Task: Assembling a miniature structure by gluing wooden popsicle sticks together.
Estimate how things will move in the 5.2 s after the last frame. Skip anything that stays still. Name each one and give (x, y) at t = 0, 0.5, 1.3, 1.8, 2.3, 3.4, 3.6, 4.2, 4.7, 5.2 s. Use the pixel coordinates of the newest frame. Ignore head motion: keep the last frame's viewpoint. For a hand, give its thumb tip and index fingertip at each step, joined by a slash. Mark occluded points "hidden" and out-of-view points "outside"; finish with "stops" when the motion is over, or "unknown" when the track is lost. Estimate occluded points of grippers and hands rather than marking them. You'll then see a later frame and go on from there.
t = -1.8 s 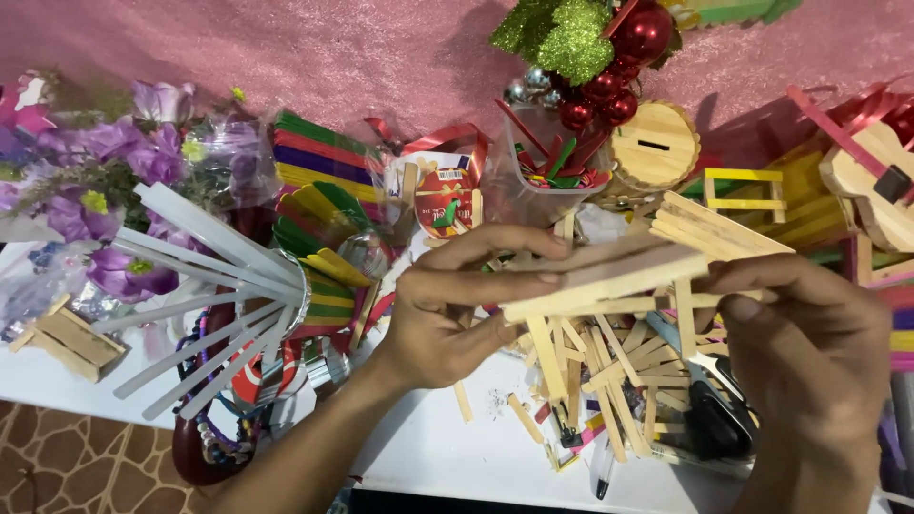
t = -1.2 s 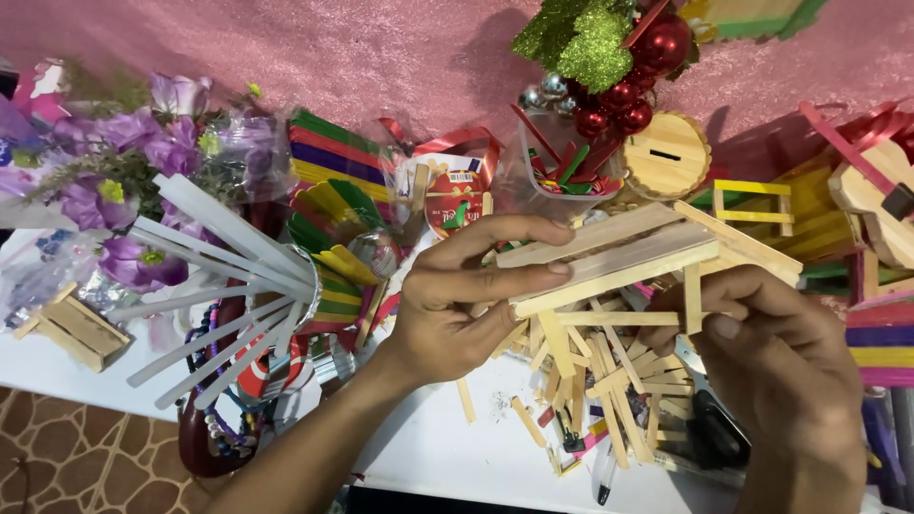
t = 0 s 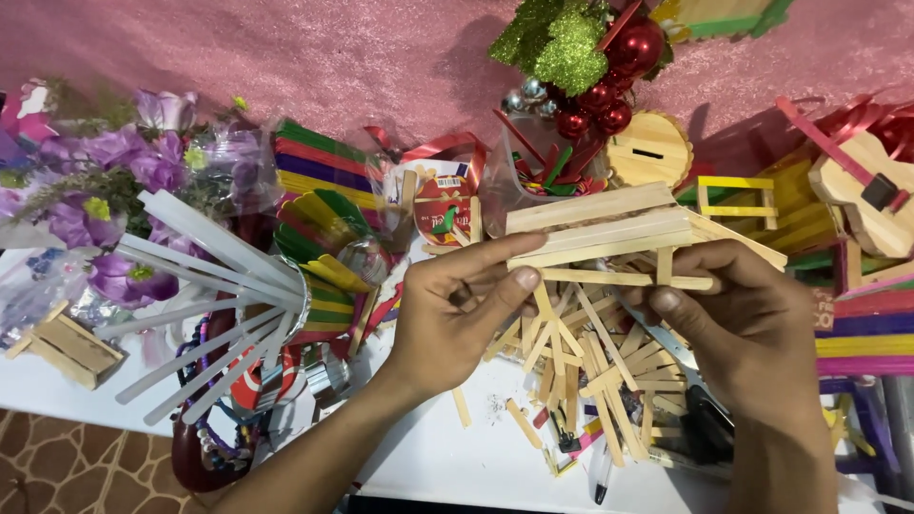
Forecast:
miniature popsicle-stick table: (600, 243) (593, 235) (588, 231) (588, 235) (590, 232) (590, 228) (590, 228) (586, 219) (588, 218) (607, 226)
left hand: (534, 282)/(541, 237) (524, 277)/(531, 233) (522, 275)/(526, 231) (524, 274)/(529, 230) (525, 277)/(526, 230) (533, 288)/(526, 231) (533, 290)/(524, 231) (527, 283)/(513, 232) (525, 283)/(514, 234) (540, 298)/(523, 217)
right hand: (658, 301)/(669, 274) (675, 290)/(665, 268) (679, 278)/(675, 271) (683, 274)/(680, 266) (679, 280)/(682, 273) (679, 278)/(671, 272) (676, 281)/(671, 269) (688, 292)/(671, 263) (668, 295)/(671, 270) (683, 283)/(693, 264)

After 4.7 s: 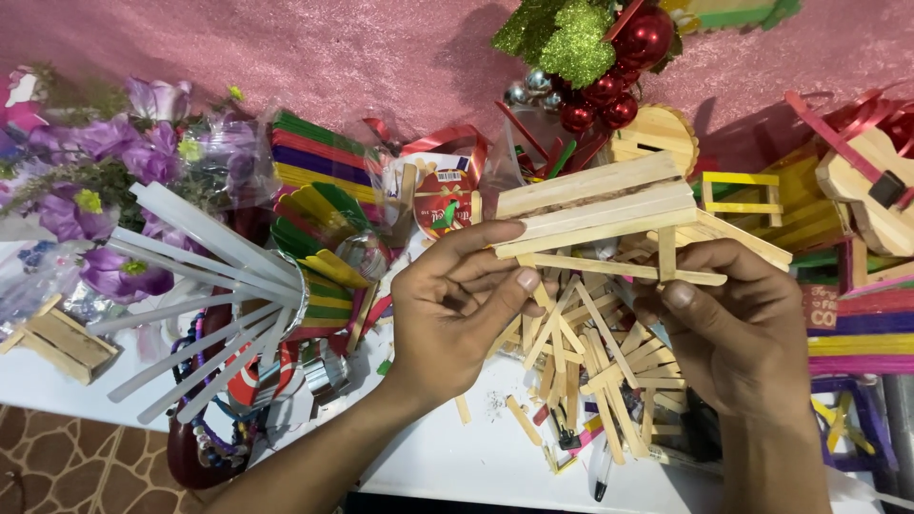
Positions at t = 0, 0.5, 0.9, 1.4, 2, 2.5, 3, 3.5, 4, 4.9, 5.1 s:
miniature popsicle-stick table: (594, 214) (613, 222) (641, 245) (561, 308) (540, 319) (534, 329) (524, 322) (526, 308) (529, 305) (539, 314) (548, 321)
thin wooden popsicle stick: (626, 268) (645, 271) (616, 284) (578, 303) (560, 316) (566, 321) (561, 305) (552, 288) (551, 288) (567, 301) (560, 297)
left hand: (529, 280)/(518, 230) (544, 295)/(527, 213) (485, 243)/(543, 238) (457, 277)/(544, 245) (455, 278)/(558, 250) (502, 322)/(547, 223) (493, 306)/(545, 230) (496, 290)/(554, 239) (498, 284)/(558, 245) (509, 305)/(532, 219) (528, 325)/(546, 229)
right hand: (674, 293)/(678, 267) (689, 280)/(700, 261) (714, 313)/(732, 313) (608, 394)/(627, 391) (609, 450)/(609, 378) (600, 374)/(609, 352) (597, 371)/(603, 351) (594, 393)/(595, 331) (597, 369)/(588, 322) (614, 345)/(596, 323) (599, 332)/(597, 341)

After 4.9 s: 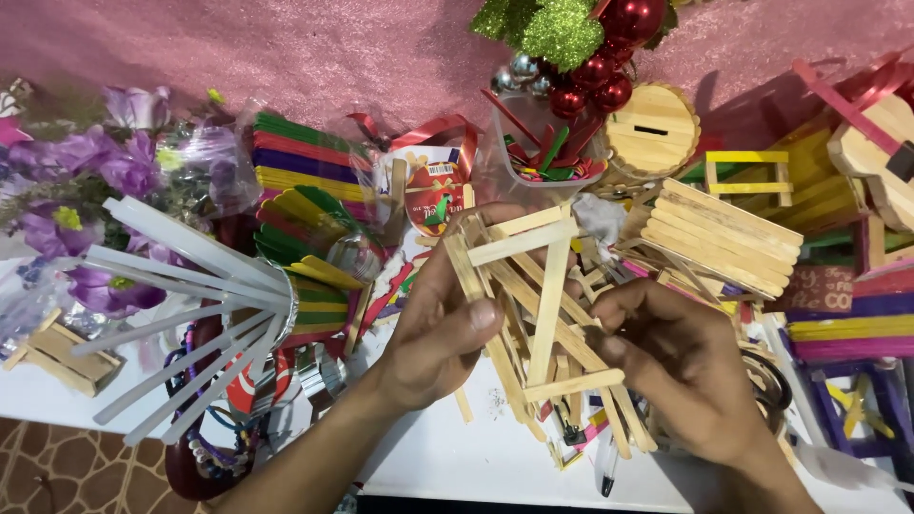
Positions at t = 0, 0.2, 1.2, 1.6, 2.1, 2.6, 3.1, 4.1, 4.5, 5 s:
miniature popsicle-stick table: (528, 317) (538, 324) (543, 292) (533, 288) (523, 282) (527, 290) (539, 288) (514, 286) (516, 285) (529, 290)
thin wooden popsicle stick: (563, 297) (556, 292) (565, 263) (558, 260) (556, 269) (551, 268) (556, 271) (545, 266) (549, 269) (554, 272)
left hand: (494, 311)/(519, 215) (514, 332)/(534, 226) (578, 331)/(566, 319) (562, 319)/(558, 304) (563, 313)/(541, 290) (562, 332)/(541, 298) (573, 341)/(537, 297) (558, 328)/(540, 302) (557, 329)/(532, 300) (565, 335)/(536, 286)
right hand: (613, 342)/(594, 318) (598, 328)/(597, 336) (594, 313)/(591, 321) (584, 316)/(580, 313) (586, 330)/(580, 287) (585, 325)/(593, 344) (589, 327)/(588, 342) (592, 331)/(590, 337) (593, 329)/(592, 336) (597, 334)/(583, 318)

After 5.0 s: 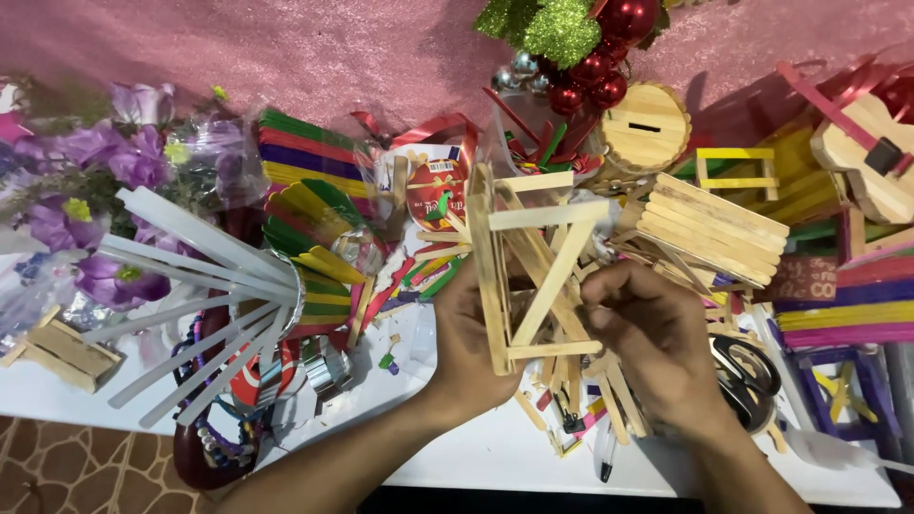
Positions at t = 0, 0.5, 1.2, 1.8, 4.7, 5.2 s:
miniature popsicle-stick table: (531, 274) (535, 318) (551, 308) (461, 266) hidden hidden
thin wooden popsicle stick: (554, 260) (546, 276) (556, 270) (585, 263) (586, 300) (588, 291)
left hand: (566, 316)/(538, 271) (505, 310)/(537, 290) (549, 332)/(552, 282) (492, 298)/(466, 233) (562, 299)/(565, 301) (564, 290)/(567, 288)
right hand: (595, 318)/(582, 303) (592, 325)/(589, 321) (589, 324)/(599, 315) (611, 313)/(612, 306) unknown

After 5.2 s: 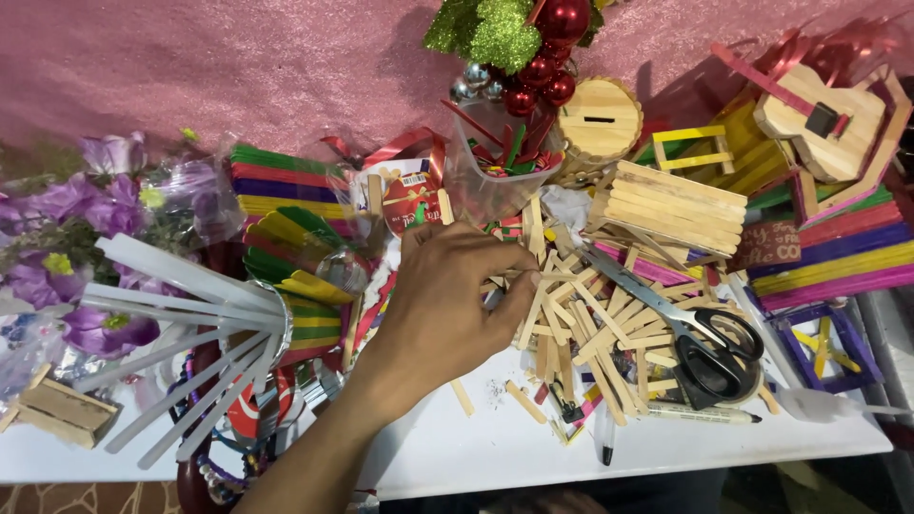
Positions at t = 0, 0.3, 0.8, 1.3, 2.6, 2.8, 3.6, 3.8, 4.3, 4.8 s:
miniature popsicle-stick table: hidden hidden (514, 397) (473, 379) stops
thin wooden popsicle stick: (554, 277) (546, 272) (522, 245) (525, 240) (538, 235) (547, 240) (550, 305) (547, 306) (541, 304) (525, 250)
black-handled scissors: (680, 318) (680, 318) (680, 318) (656, 309) (721, 368) (750, 382) (594, 368) (586, 363) (641, 375) (667, 315)
left hand: (532, 279)/(535, 277) (525, 276)/(529, 272) (497, 247)/(509, 247) (501, 243)/(510, 237) (517, 239)/(526, 237) (528, 248)/(537, 247) (569, 318)/(546, 302) (564, 321)/(541, 300) (554, 312)/(535, 289) (514, 254)/(510, 238)

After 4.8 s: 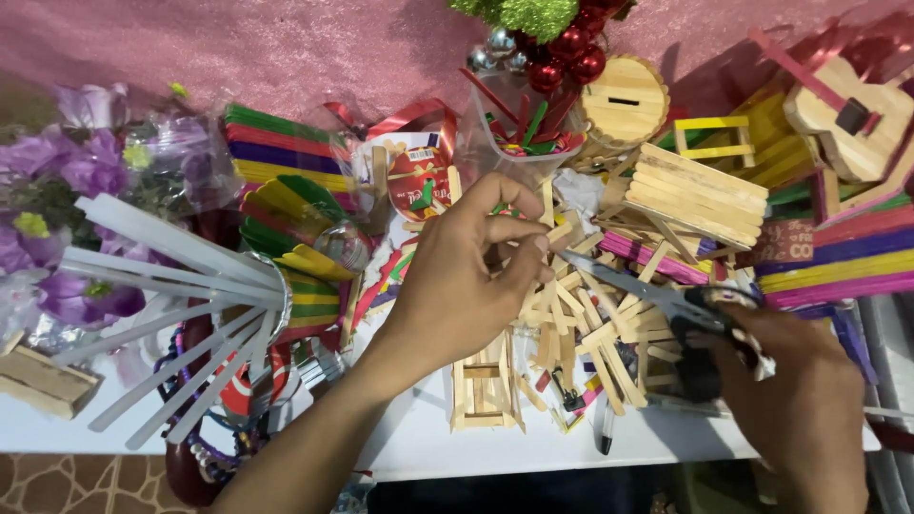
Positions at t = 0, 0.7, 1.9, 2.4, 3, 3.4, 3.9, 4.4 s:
miniature popsicle-stick table: (483, 380) (483, 380) (483, 386) (488, 341) (561, 279) (555, 243) (570, 239) (555, 225)
thin wooden popsicle stick: (554, 236) (566, 237) (578, 212) (591, 204) (659, 193) (634, 179) (596, 176) (601, 185)
black-handled scissors: (683, 310) (669, 284) (669, 284) (669, 284) (669, 284) hidden hidden hidden
left hand: (541, 239)/(539, 222) (554, 229)/(546, 189) (448, 327)/(484, 306) (464, 311)/(489, 293) (491, 253)/(506, 228) (495, 231)/(485, 209) (521, 250)/(519, 162) (529, 256)/(509, 150)
right hand: (714, 342)/(728, 305) (553, 273)/(549, 276) (606, 234)/(601, 241) (617, 227)/(607, 226) (679, 235)/(648, 210) (643, 262)/(626, 196) (620, 238)/(620, 216) (634, 246)/(613, 207)

